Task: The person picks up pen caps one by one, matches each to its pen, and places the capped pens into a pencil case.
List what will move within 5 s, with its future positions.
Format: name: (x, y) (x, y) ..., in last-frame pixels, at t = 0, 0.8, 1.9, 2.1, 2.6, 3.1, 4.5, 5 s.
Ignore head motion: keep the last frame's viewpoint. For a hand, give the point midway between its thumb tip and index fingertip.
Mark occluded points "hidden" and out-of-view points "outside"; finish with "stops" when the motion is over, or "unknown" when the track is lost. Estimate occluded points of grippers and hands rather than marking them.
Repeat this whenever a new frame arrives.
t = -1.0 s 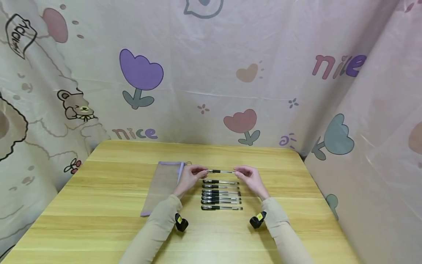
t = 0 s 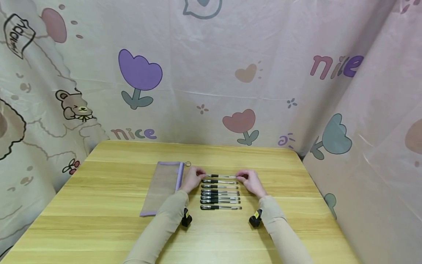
left hand: (201, 176) (200, 176) (183, 181) (179, 186) (172, 203) (171, 212) (174, 208) (174, 208)
right hand: (232, 178) (231, 179) (236, 181) (235, 182) (238, 184) (237, 187) (228, 212) (228, 212)

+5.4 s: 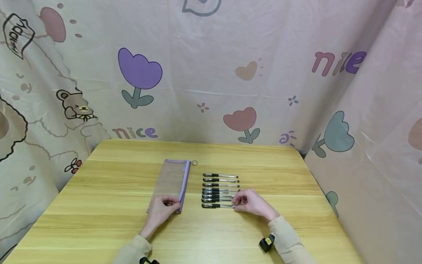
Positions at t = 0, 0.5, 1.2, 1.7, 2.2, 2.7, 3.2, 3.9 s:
clear gel pen with black grip: (222, 206) (222, 206) (220, 200) (219, 185) (209, 182) (202, 184) (189, 183) (177, 182)
right hand: (229, 211) (229, 210) (226, 208) (218, 195) (205, 190) (197, 187) (186, 183) (178, 185)

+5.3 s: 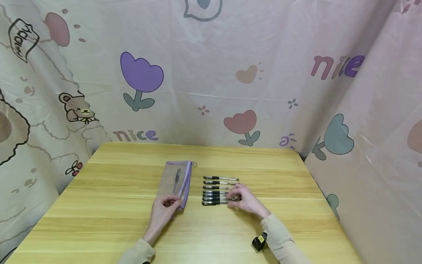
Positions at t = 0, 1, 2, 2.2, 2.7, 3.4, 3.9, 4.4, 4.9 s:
clear gel pen with black grip: (222, 203) (222, 202) (221, 199) (220, 197) (217, 191) (212, 184) (209, 182) (202, 184) (192, 185)
right hand: (222, 205) (220, 207) (220, 203) (219, 202) (215, 196) (209, 190) (204, 188) (197, 188) (187, 187)

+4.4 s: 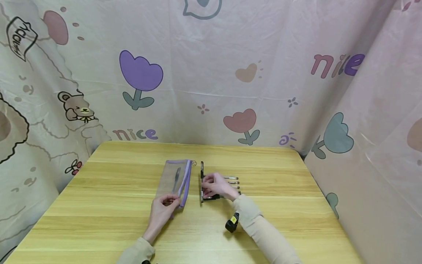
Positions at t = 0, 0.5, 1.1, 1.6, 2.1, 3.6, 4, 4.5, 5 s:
clear gel pen with black grip: (202, 183) (191, 184) (185, 185) (181, 184) stops
right hand: (196, 187) (186, 186) (178, 188) (175, 189) (187, 189) (224, 201) stops

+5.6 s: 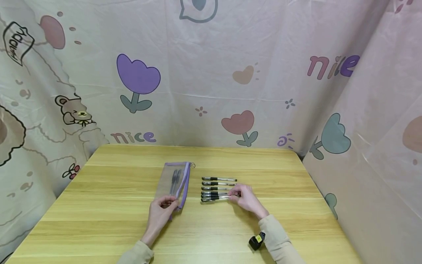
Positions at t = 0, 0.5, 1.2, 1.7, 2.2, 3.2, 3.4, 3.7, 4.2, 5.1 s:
clear gel pen with black grip: (220, 197) (219, 191) (216, 182) (210, 175) (208, 177) (187, 185) (185, 187) (182, 186) (179, 185) (178, 185)
right hand: (224, 199) (223, 194) (218, 185) (211, 183) (202, 184) (181, 189) (179, 189) (175, 188) (174, 189) (194, 192)

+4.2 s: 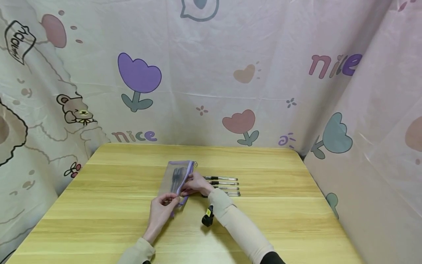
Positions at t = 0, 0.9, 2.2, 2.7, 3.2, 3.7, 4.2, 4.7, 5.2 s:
right hand: (175, 188) (194, 191) (228, 201) (229, 201) (229, 202) (227, 199) (225, 197) stops

